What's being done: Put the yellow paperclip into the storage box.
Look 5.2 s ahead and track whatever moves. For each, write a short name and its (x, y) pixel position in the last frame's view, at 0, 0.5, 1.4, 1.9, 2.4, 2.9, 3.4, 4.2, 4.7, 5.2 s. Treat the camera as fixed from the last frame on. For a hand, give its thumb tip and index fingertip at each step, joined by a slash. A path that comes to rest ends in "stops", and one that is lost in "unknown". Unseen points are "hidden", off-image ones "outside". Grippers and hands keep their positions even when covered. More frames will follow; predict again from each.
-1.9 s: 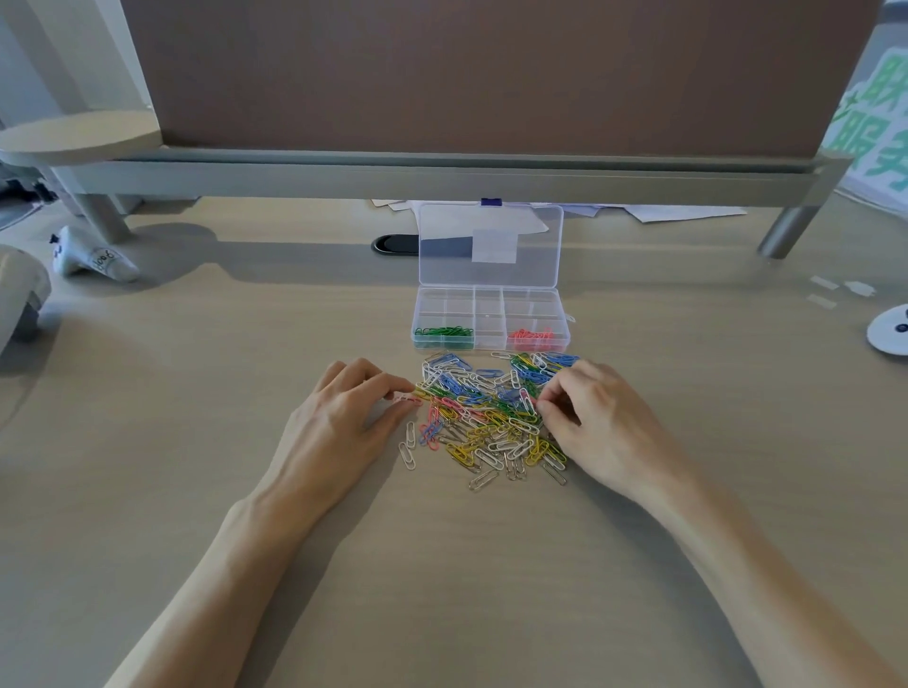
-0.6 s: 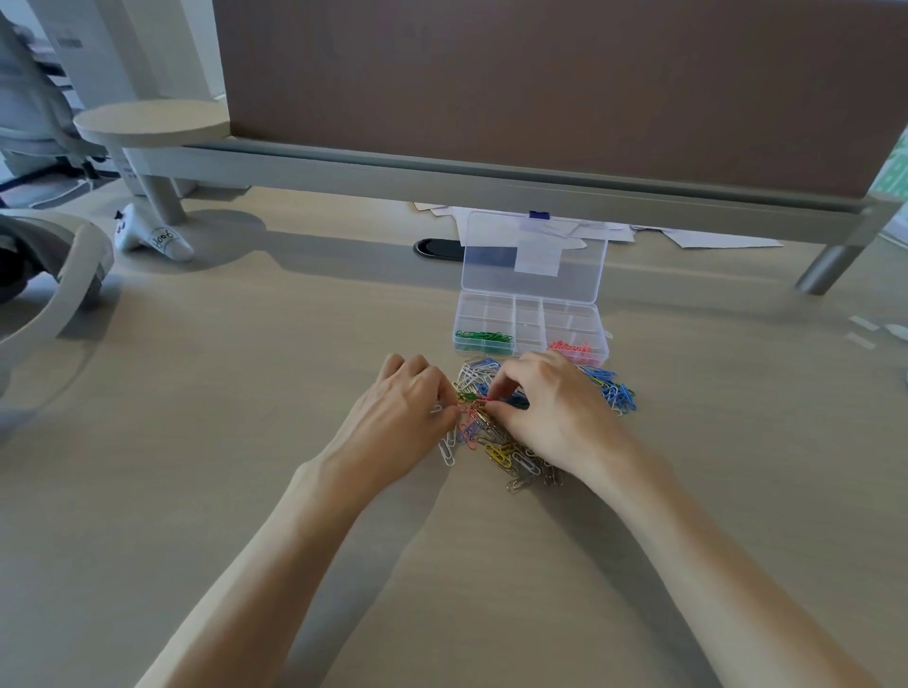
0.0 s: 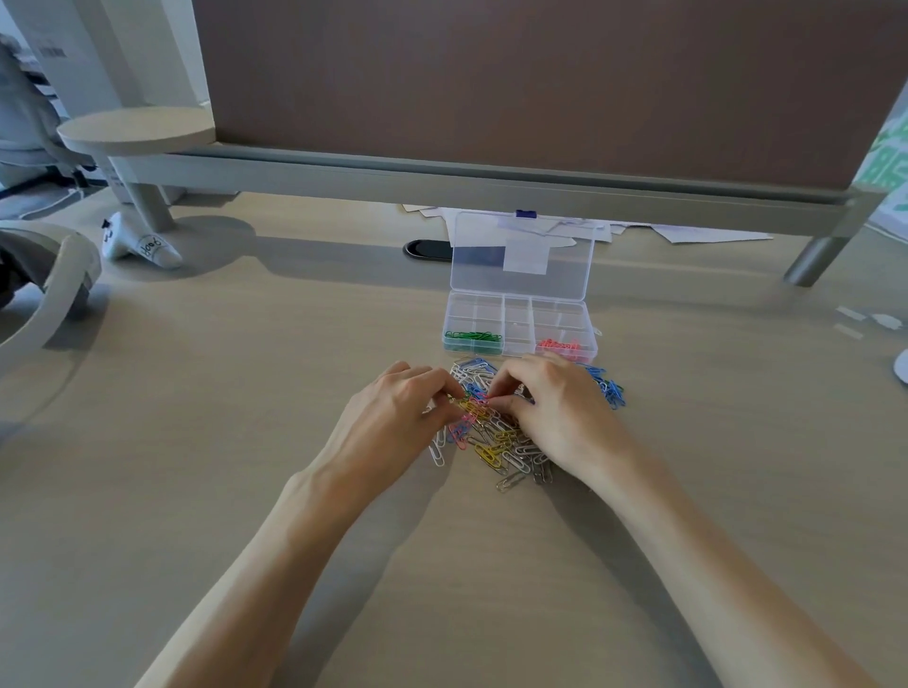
red paperclips: (481, 404) (507, 383) (521, 385) (547, 377) (541, 381) (565, 392) (567, 339) (564, 343) hidden hidden
left hand: (464, 403)/(462, 391) (482, 408)/(474, 405) (496, 397)/(502, 388) (513, 390)/(514, 398) (528, 385)/(528, 393) (504, 378)/(501, 383) (501, 344)/(513, 338) (513, 319)/(524, 313) (443, 411)/(462, 406) (451, 430)/(465, 421)
right hand: (486, 397)/(490, 396) (512, 383)/(516, 385) (531, 387)/(523, 382) (553, 377)/(545, 374) (554, 382)/(550, 380) (571, 387)/(567, 394) (580, 338)/(572, 338) (606, 358)/(598, 352) (516, 414)/(513, 413) (494, 410)/(500, 410)

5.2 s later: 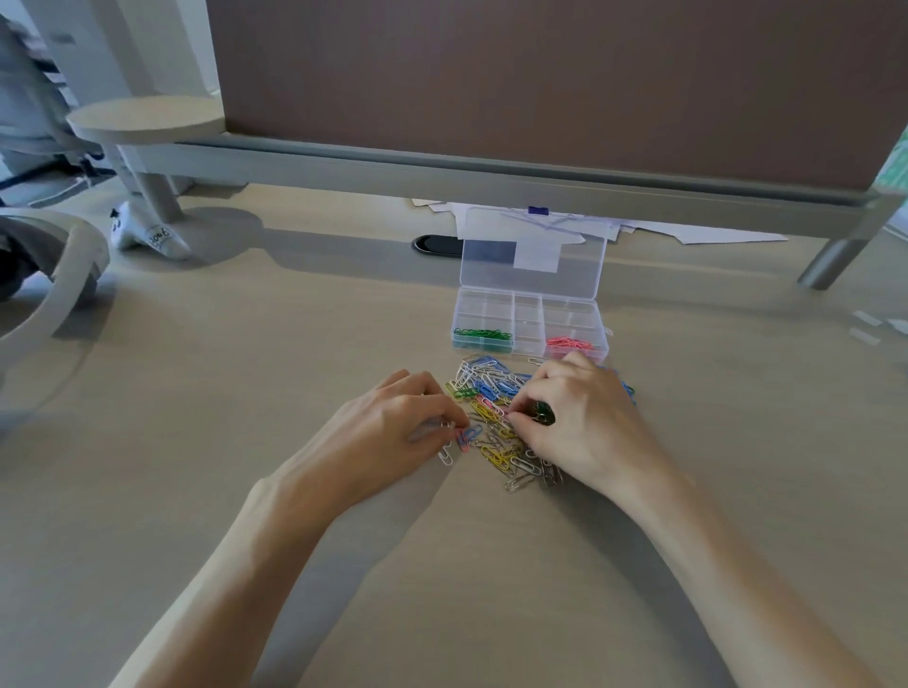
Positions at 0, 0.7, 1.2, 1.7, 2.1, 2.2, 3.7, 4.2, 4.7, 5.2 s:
red paperclips: (504, 416) (481, 396) (473, 400) (486, 384) (486, 400) (501, 385) (542, 388) (571, 338) (570, 343) hidden
pile of mixed-color paperclips: (511, 421) (511, 421) (511, 421) (511, 421) (511, 421) (511, 421) (511, 421) (511, 421) (525, 417) (534, 418)
left hand: (460, 429)/(474, 420) (461, 431)/(470, 422) (462, 426)/(462, 426) (454, 395)/(457, 393) (481, 391)/(476, 388) (484, 392)/(487, 390) (527, 375)/(542, 374) (427, 360)/(441, 334) (466, 374)/(467, 353) (474, 363)/(487, 345)
right hand: (503, 409)/(509, 409) (485, 385)/(482, 380) (468, 386)/(483, 394) (485, 381)/(489, 385) (488, 396)/(488, 397) (510, 388)/(505, 387) (549, 390)/(548, 391) (589, 328)/(575, 327) (621, 371)/(608, 359) (623, 395)/(599, 373)

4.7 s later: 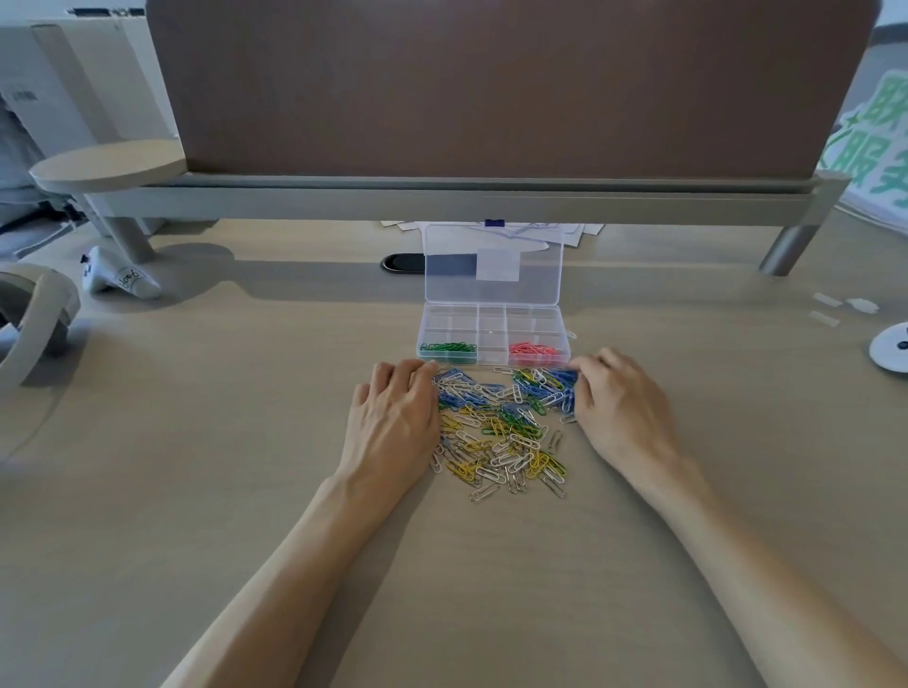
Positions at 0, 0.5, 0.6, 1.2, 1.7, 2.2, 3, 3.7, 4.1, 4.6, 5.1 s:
green paperclips: hidden hidden hidden hidden hidden (494, 424) (494, 424) hidden hidden hidden (510, 395)
left hand: (431, 389)/(433, 368) (438, 377)/(452, 358) (427, 369)/(443, 354) (485, 430)/(497, 415) (472, 411)/(473, 409) (482, 421)/(487, 409) (455, 397)/(461, 390) (486, 426)/(496, 426) (487, 422)/(502, 422) (488, 396)/(481, 402) (497, 370)/(503, 384)
right hand: (584, 373)/(572, 362) (583, 397)/(560, 377) (582, 398)/(561, 382) (524, 435)/(521, 413) (537, 417)/(530, 416) (517, 428)/(511, 408) (528, 400)/(527, 396) (532, 402)/(529, 412) (535, 397)/(532, 409) (538, 395)/(535, 408) (516, 402)/(506, 403)

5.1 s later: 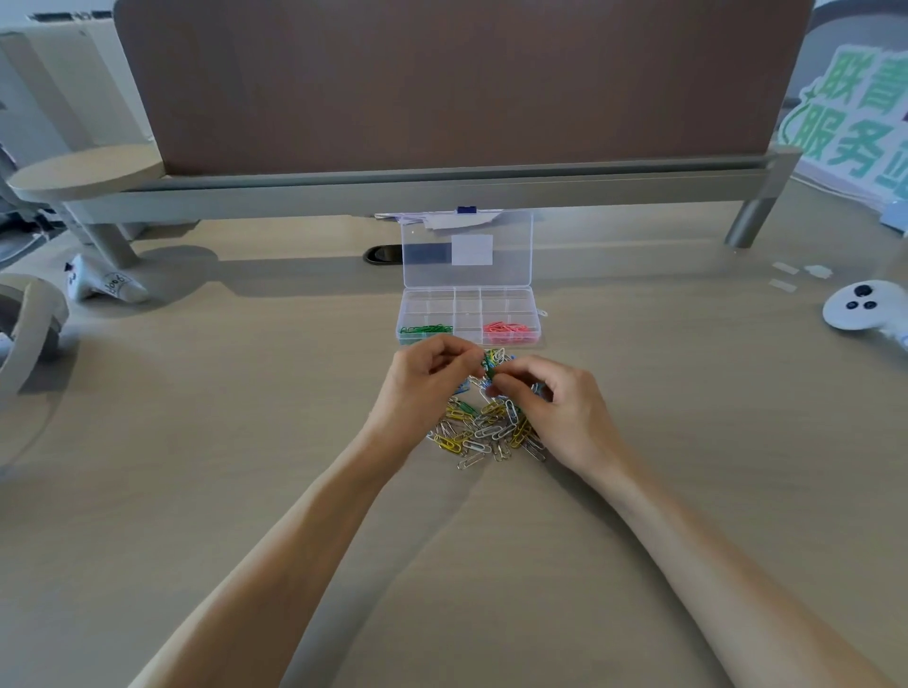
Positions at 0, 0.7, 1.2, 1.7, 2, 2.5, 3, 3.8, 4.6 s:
green paperclips: (488, 367) (509, 366) (514, 368) (502, 376) (504, 377) (533, 369) (540, 368) (526, 376) (440, 318)
left hand: (477, 348)/(484, 361) (467, 405)/(473, 407) (469, 382)/(452, 388) (481, 371)/(491, 367) (493, 377)/(498, 358) (512, 375)/(515, 364) (521, 394)/(518, 391) (511, 373)/(518, 376) (425, 311)/(429, 318)
right hand: (496, 377)/(487, 378) (515, 366)/(513, 377) (518, 374)/(518, 381) (509, 384)/(505, 381) (508, 384)/(502, 380) (540, 374)/(538, 376) (543, 377)/(541, 377) (531, 381)/(524, 374) (559, 353)/(546, 338)

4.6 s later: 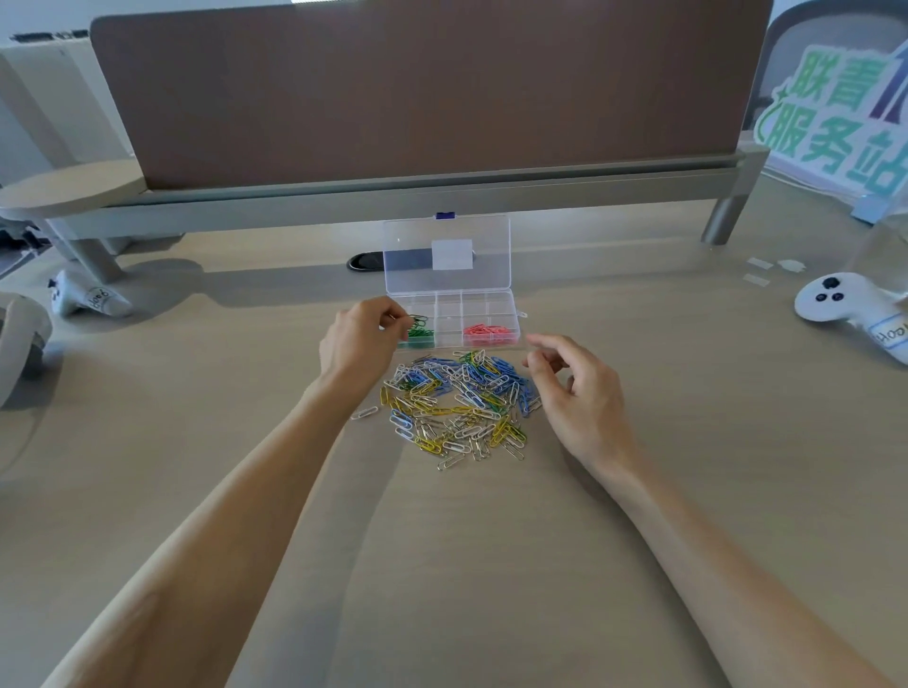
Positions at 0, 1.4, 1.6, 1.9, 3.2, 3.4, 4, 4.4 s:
green paperclips: hidden hidden (424, 374) (472, 388) (505, 368) (506, 368) (490, 377) (508, 365)
left hand: (405, 316)/(409, 323) (401, 367)/(398, 371) (419, 374)/(420, 374) (462, 390)/(468, 385) (456, 351)/(452, 357) (448, 351)/(442, 362) (478, 369)/(474, 375) (472, 359)/(479, 352)
right hand: (534, 353)/(522, 339) (529, 363)/(514, 358) (517, 368)/(506, 362) (482, 395)/(479, 380) (513, 373)/(503, 371) (512, 372)/(504, 371) (502, 383)/(494, 377) (519, 367)/(513, 373)

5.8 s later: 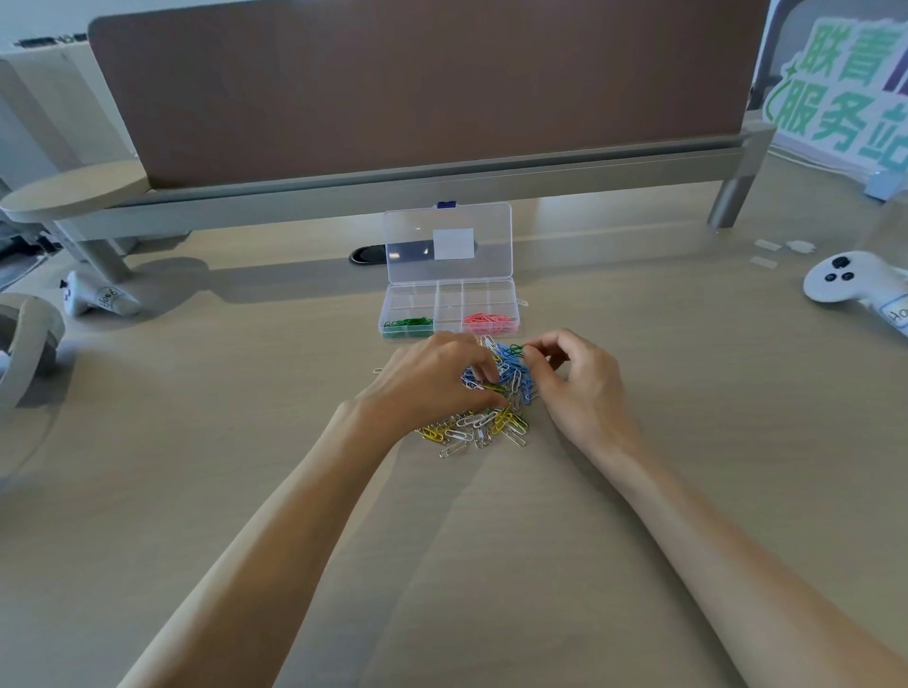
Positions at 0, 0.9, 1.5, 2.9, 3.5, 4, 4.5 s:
left hand: (507, 392)/(498, 378) (480, 362)/(488, 355) (476, 359)/(478, 361) (478, 361)/(483, 359) (493, 383)/(491, 385) (489, 357)/(503, 353) (492, 354)/(496, 360)
right hand: (532, 348)/(524, 355) (530, 348)/(522, 352) (529, 348)/(523, 353) (530, 350)/(525, 357) (533, 348)/(528, 354) (523, 359)/(518, 362) (514, 356)/(508, 362)

